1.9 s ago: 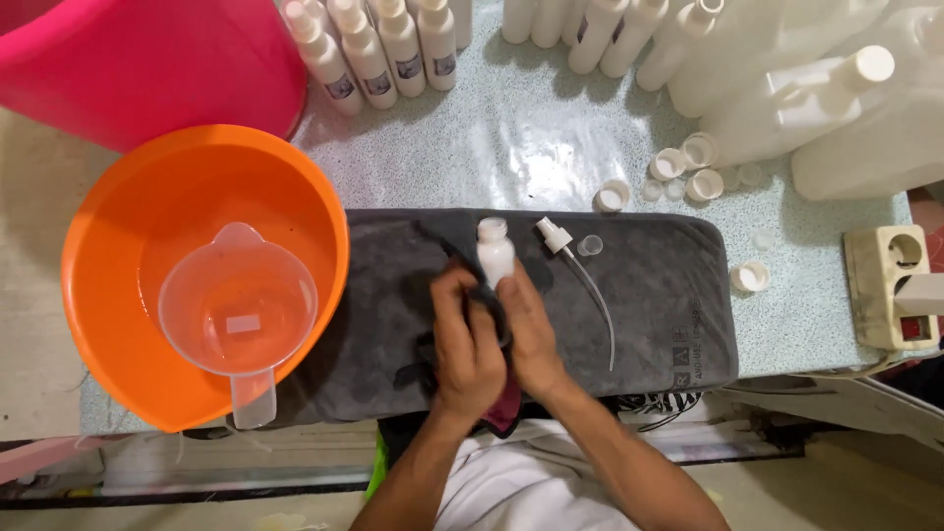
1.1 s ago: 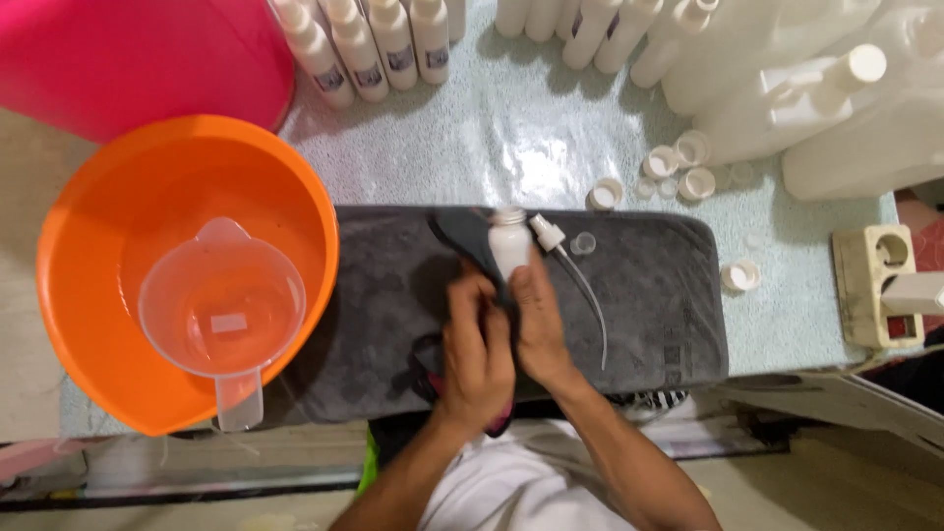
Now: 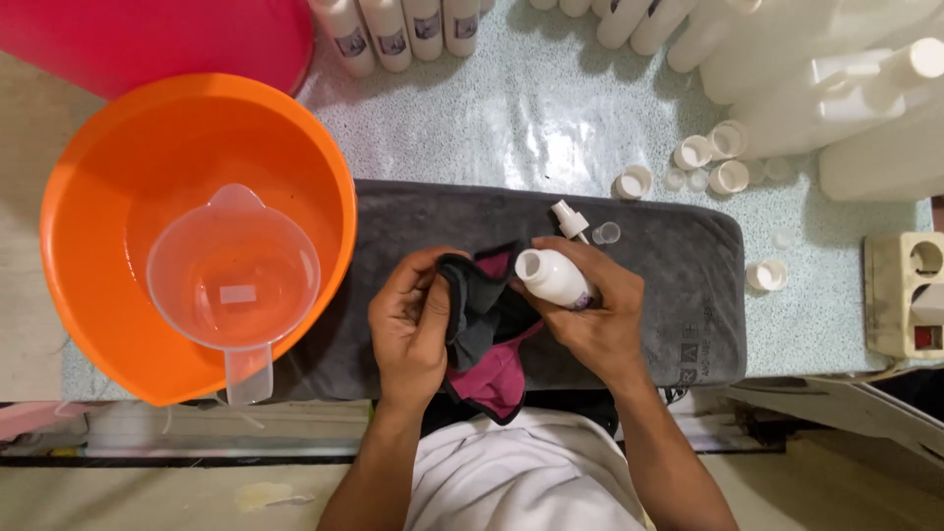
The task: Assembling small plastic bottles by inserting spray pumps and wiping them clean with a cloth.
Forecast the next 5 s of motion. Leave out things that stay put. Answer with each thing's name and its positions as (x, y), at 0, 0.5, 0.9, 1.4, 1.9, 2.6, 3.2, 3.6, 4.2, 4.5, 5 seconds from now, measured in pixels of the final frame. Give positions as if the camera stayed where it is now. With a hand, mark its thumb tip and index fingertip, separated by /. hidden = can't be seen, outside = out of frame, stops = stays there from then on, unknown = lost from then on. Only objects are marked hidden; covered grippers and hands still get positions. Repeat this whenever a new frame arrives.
small white plastic bottle with purple label: (558, 279) (562, 312) (572, 314) (568, 322) (575, 330) (545, 301) (549, 321) (549, 345) (561, 348) (558, 308) (518, 285)
black and magenta cloth: (484, 327) (495, 342) (491, 343) (500, 344) (508, 339) (493, 342) (495, 351) (489, 366) (497, 371) (486, 337) (496, 374)
left hand: (440, 273)/(459, 252) (466, 298)/(473, 280) (503, 310)/(504, 291) (521, 312)/(513, 309) (531, 338)/(538, 318) (521, 287)/(517, 278) (513, 284)/(512, 265) (506, 307)/(508, 300) (523, 325)/(519, 314) (448, 245)/(463, 235) (505, 284)/(472, 220)
right hand: (519, 279)/(534, 245) (539, 358)/(528, 311) (552, 330)/(547, 286) (555, 355)/(541, 313) (557, 374)/(540, 328) (545, 325)/(544, 263) (544, 319)/(518, 290) (545, 336)/(513, 325) (567, 329)/(520, 344) (547, 319)/(548, 269) (546, 303)/(510, 251)

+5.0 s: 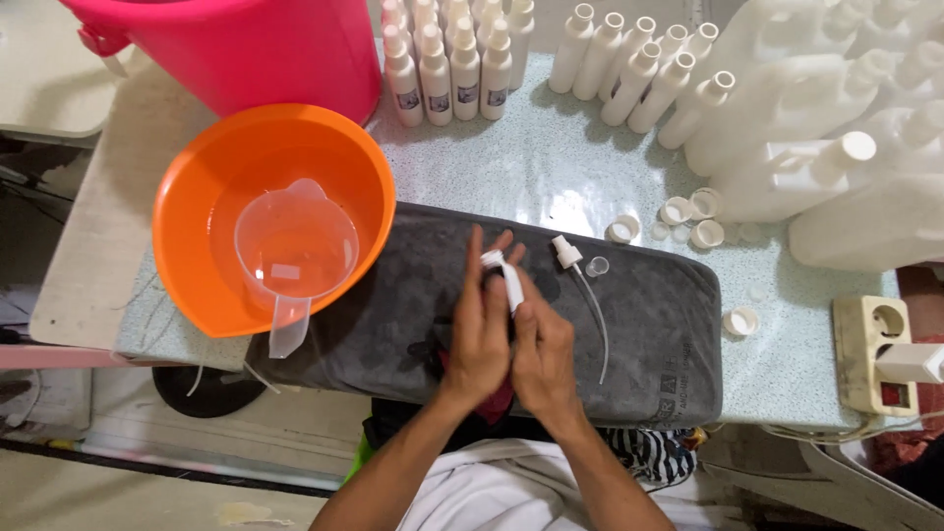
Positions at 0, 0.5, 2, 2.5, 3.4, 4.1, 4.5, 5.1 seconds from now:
small white plastic bottle with purple label: (510, 288) (513, 296) (514, 274) (496, 285) (530, 247) (535, 245) (539, 234) (542, 246)
black and magenta cloth: (484, 361) (486, 362) (487, 359) (480, 351) (453, 311) (475, 312) (470, 313) (486, 338)
left hand: (500, 283)/(479, 232) (496, 267)/(483, 214) (488, 254)/(495, 189) (455, 224)/(474, 180) (524, 306)/(501, 225) (491, 261)/(491, 210) (501, 303)/(495, 264) (490, 270)/(489, 260)
right hand: (531, 301)/(507, 263) (545, 285)/(505, 263) (543, 263)/(506, 244) (525, 278)/(484, 272) (532, 272)/(507, 249) (547, 216)/(493, 210) (575, 202)/(516, 207) (579, 220)/(524, 218)

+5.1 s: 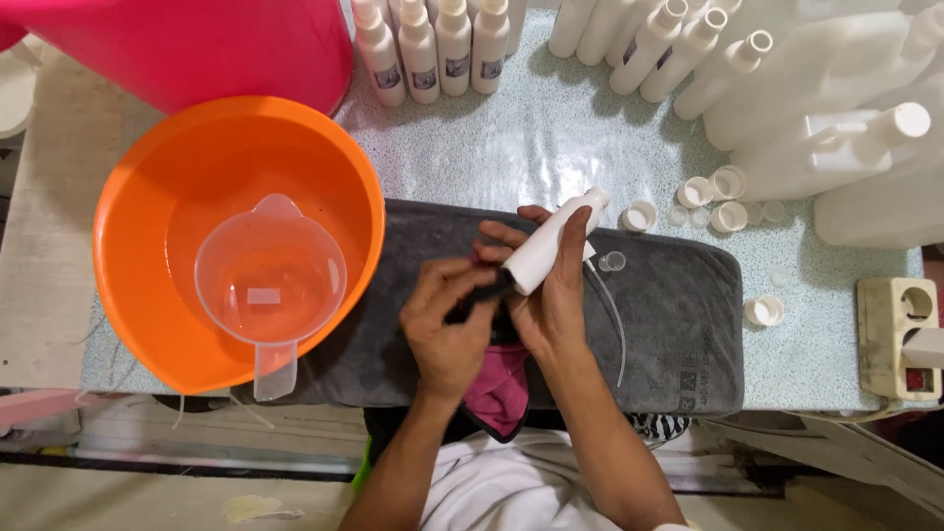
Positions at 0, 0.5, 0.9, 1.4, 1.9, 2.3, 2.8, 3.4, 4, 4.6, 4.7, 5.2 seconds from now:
small white plastic bottle with purple label: (549, 245) (553, 244) (526, 237) (504, 249) (498, 267) (498, 269) (517, 263) (524, 263) (527, 269) (522, 258) (534, 261) (536, 256)
black and magenta cloth: (496, 361) (496, 361) (499, 369) (494, 384) (480, 371) (477, 370) (491, 353) (488, 360) (496, 362) (503, 365) (492, 358) (503, 364)
left hand: (495, 282)/(494, 275) (514, 292)/(511, 281) (529, 281)/(535, 236) (496, 264)/(474, 203) (460, 234)/(458, 175) (463, 229)/(450, 164) (496, 265)/(489, 247) (514, 260)/(525, 255) (529, 282)/(536, 270) (535, 303)/(545, 292) (507, 257)/(513, 246) (540, 305)/(550, 299)
right hand: (590, 216)/(526, 213) (600, 220)/(532, 207) (567, 249)/(524, 211) (519, 266)/(506, 226) (489, 295)/(506, 233) (490, 307)/(512, 239) (543, 278)/(512, 249) (531, 289)/(531, 242) (554, 289)/(523, 255) (554, 280)/(535, 235) (543, 294)/(530, 239) (566, 268)/(536, 239)

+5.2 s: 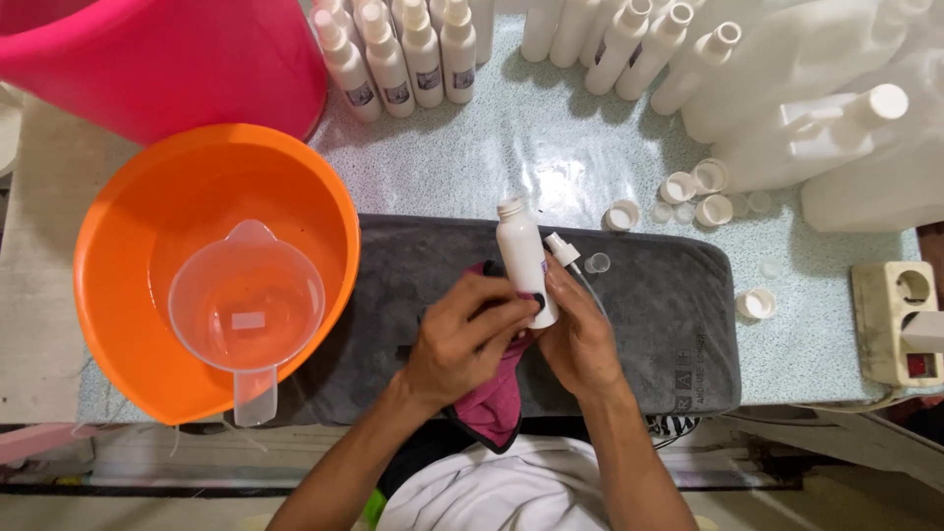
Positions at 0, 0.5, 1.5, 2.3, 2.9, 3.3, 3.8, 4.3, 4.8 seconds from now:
small white plastic bottle with purple label: (525, 263) (516, 274) (517, 282) (525, 267) (522, 257) (537, 247) (533, 247) (544, 254) (547, 284)
left hand: (528, 314)/(537, 308) (503, 275)/(508, 268) (497, 259)/(501, 249) (531, 307)/(538, 298) (523, 312)/(526, 307) (526, 313)/(525, 313) (510, 307)/(505, 301) (504, 323)/(502, 321) (493, 328)/(495, 325)
right hand: (556, 274)/(525, 245) (526, 291)/(519, 243) (502, 308)/(519, 248) (551, 276)/(512, 270) (543, 274)/(505, 260) (537, 271)/(514, 248) (558, 256)/(504, 244) (567, 272)/(518, 254) (528, 309)/(516, 277)

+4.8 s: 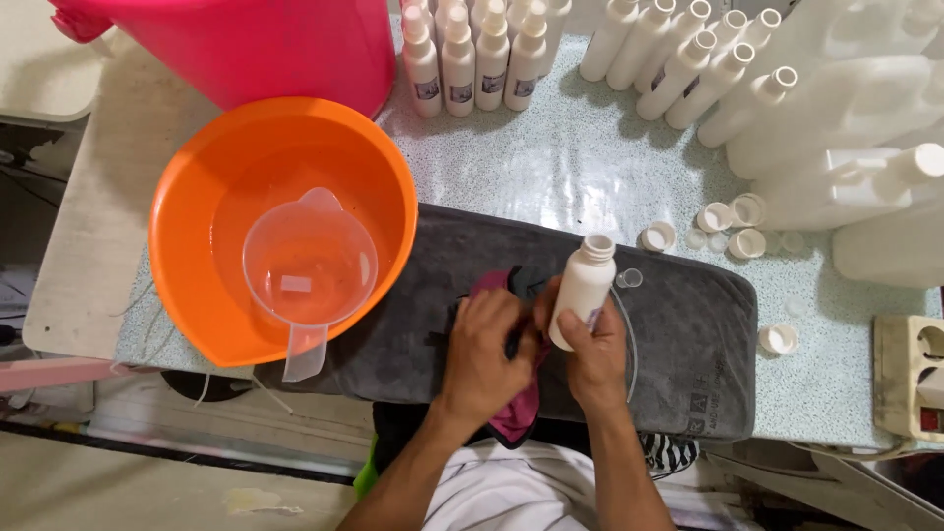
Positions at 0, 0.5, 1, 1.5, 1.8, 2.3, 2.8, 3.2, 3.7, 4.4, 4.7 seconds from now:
small white plastic bottle with purple label: (583, 292) (616, 293) (559, 292) (549, 272) (533, 276) (510, 259) (492, 259) (487, 264) (489, 265) (486, 271) (493, 276)
black and magenta cloth: (513, 357) (512, 345) (492, 356) (466, 364) stops
clear plastic measuring jug: (308, 265) (308, 265) (308, 265) (308, 265) (305, 257) (321, 234) (328, 224) (330, 220) (318, 215) (292, 220) (316, 220)
left hand: (527, 326)/(529, 324) (497, 329)/(502, 299) (492, 367)/(476, 300) (340, 352)/(258, 332) (298, 339)/(252, 327) (302, 210)/(259, 212) (304, 188)/(282, 197) (321, 195)/(289, 198) (274, 185)/(254, 201) (215, 153)/(207, 178) (243, 154)/(235, 179)
right hand: (562, 312)/(552, 282) (577, 305)/(589, 274) (536, 311)/(532, 268) (531, 286)/(533, 253) (506, 294)/(515, 258) (493, 284)/(513, 251) (482, 282)/(503, 238) (477, 287)/(498, 241) (479, 287)/(498, 244) (477, 293)/(495, 250) (482, 298)/(502, 255)

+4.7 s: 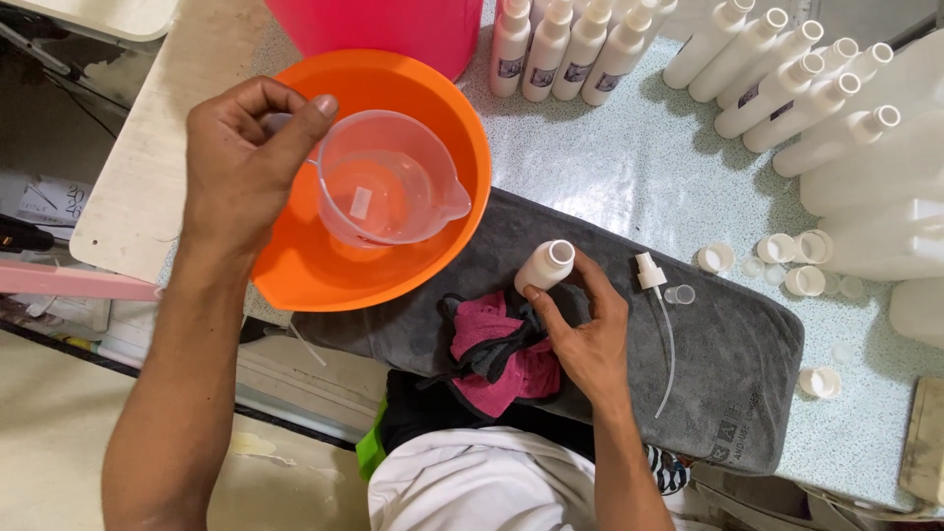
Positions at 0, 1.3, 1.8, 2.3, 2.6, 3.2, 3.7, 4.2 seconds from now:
small white plastic bottle with purple label: (544, 268) (552, 262) (519, 252) (513, 240) (512, 245) stops
clear plastic measuring jug: (383, 181) (363, 107) (392, 192) (414, 199) (416, 202) (430, 209) (434, 210) (440, 212)
left hand: (329, 101)/(316, 126) (261, 35)/(257, 63) (312, 91)/(300, 123) (353, 92)/(335, 119) (362, 94)/(341, 121) (388, 99)/(362, 125) (400, 102)/(373, 133) (411, 107)/(379, 134)
right hand: (530, 289)/(557, 248) (538, 284)/(563, 242) (507, 271)/(520, 233) (499, 260)/(519, 222) (497, 261)/(517, 231) (493, 262)/(519, 235) stops

